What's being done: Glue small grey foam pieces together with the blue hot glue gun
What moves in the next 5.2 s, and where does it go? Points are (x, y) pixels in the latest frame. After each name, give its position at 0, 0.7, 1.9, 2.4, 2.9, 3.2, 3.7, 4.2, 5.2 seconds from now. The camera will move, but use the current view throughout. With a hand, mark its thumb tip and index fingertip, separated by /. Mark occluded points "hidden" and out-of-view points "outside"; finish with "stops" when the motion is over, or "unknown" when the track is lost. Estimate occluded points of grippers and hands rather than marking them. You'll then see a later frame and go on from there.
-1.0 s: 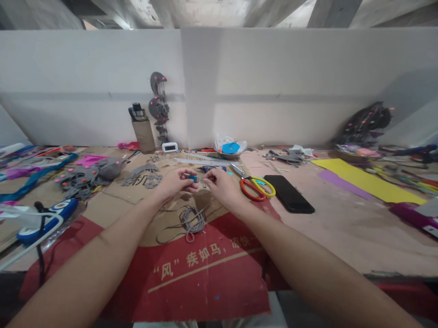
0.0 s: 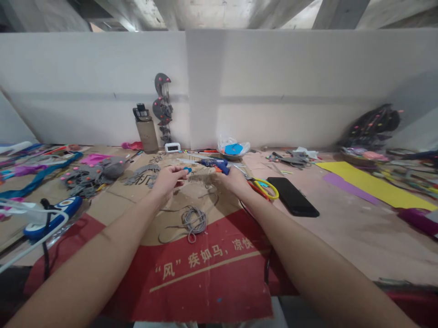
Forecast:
blue hot glue gun: (217, 165) hidden (208, 161) (209, 161) (209, 161) (209, 160) (213, 167) (208, 172) (208, 172)
small blue foam piece: (188, 170) (181, 165) (183, 166) (183, 165) (183, 165) (184, 165) (192, 168) (193, 170) (202, 176)
left hand: (190, 171)/(186, 171) (184, 166)/(180, 167) (185, 167)/(182, 166) (185, 166)/(182, 166) (185, 166)/(181, 166) (186, 167)/(182, 166) (193, 169)/(189, 169) (196, 171)/(190, 171) (203, 177)/(202, 175)

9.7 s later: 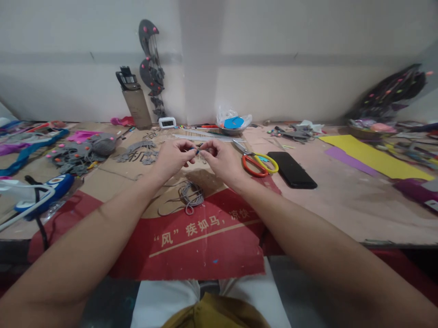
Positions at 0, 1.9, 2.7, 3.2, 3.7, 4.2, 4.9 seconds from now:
blue hot glue gun: hidden (216, 143) (215, 145) (226, 120) (216, 127) (213, 129) (211, 130)
small blue foam piece: (198, 150) (145, 123) (171, 130) (181, 127) (177, 129) (180, 132) (181, 133)
left hand: (198, 151)/(198, 153) (141, 120)/(140, 121) (172, 128)/(171, 129) (183, 126)/(181, 129) (178, 129)/(176, 132) (182, 131)/(180, 133) (183, 133)/(182, 135)
right hand: (202, 151)/(201, 151) (226, 153)/(226, 156) (220, 153)/(220, 149) (222, 133)/(222, 126) (213, 140)/(211, 133) (210, 142)/(210, 131) (208, 144)/(208, 131)

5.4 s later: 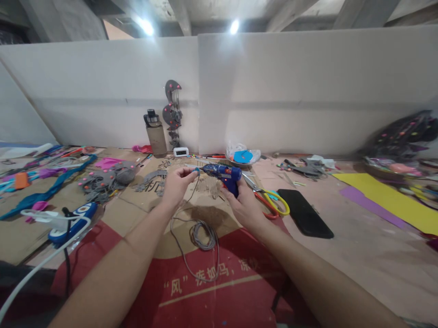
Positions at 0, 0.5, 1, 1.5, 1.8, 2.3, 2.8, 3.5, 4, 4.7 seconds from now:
blue hot glue gun: (226, 175) (226, 174) (226, 174) (226, 174) (226, 174) (226, 174) (229, 173) (240, 191) hidden hidden
small blue foam piece: (198, 170) (198, 171) (197, 170) (199, 171) (199, 171) (197, 170) (193, 168) (209, 181) (209, 176) (212, 179)
left hand: (199, 172)/(198, 171) (200, 173)/(198, 173) (198, 171)/(196, 171) (200, 172)/(198, 173) (199, 173)/(199, 172) (199, 171)/(197, 170) (196, 169)/(193, 169) (206, 179)/(207, 179) (208, 177)/(208, 175) (211, 177)/(211, 176)
right hand: (223, 186)/(224, 171) (223, 187)/(223, 172) (223, 187)/(223, 173) (223, 188)/(222, 172) (223, 187)/(222, 172) (223, 187)/(223, 172) (225, 185)/(226, 178) (209, 190)/(215, 180) (216, 176)/(216, 179) (217, 176)/(217, 181)

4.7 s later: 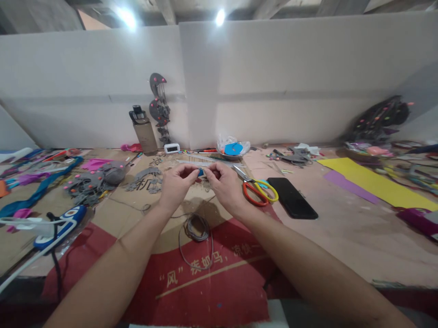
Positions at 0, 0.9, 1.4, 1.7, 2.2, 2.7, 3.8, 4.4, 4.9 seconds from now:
blue hot glue gun: hidden hidden hidden hidden hidden hidden (220, 179) (218, 155) (210, 162)
small blue foam piece: (201, 172) (204, 176) (204, 180) (200, 176) (202, 175) (204, 175) (166, 155) (179, 161) (181, 161)
left hand: (200, 170)/(200, 170) (204, 174)/(204, 174) (204, 177)/(206, 178) (199, 175)/(200, 176) (200, 173)/(199, 175) (201, 173)/(202, 172) (161, 153)/(160, 154) (176, 158)/(176, 160) (177, 158)/(177, 160)
right hand: (206, 169)/(206, 174) (207, 172)/(207, 175) (208, 177)/(206, 178) (206, 176)/(205, 173) (205, 174)/(206, 175) (208, 173)/(209, 176) (222, 177)/(226, 175) (215, 170)/(214, 159) (209, 177)/(207, 167)

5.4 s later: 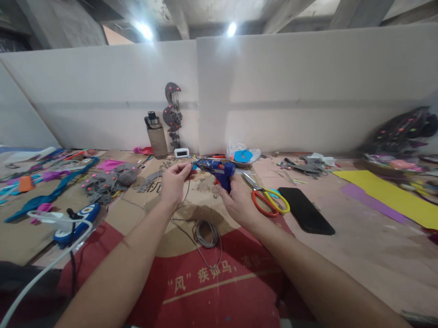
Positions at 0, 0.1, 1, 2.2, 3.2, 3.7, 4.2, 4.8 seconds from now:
right hand: (218, 183)/(216, 170) (218, 183)/(216, 169) (217, 183)/(218, 169) (219, 182)/(220, 166) (220, 182)/(219, 166) (222, 181)/(222, 168) (219, 182)/(219, 167) (223, 184)/(224, 180)

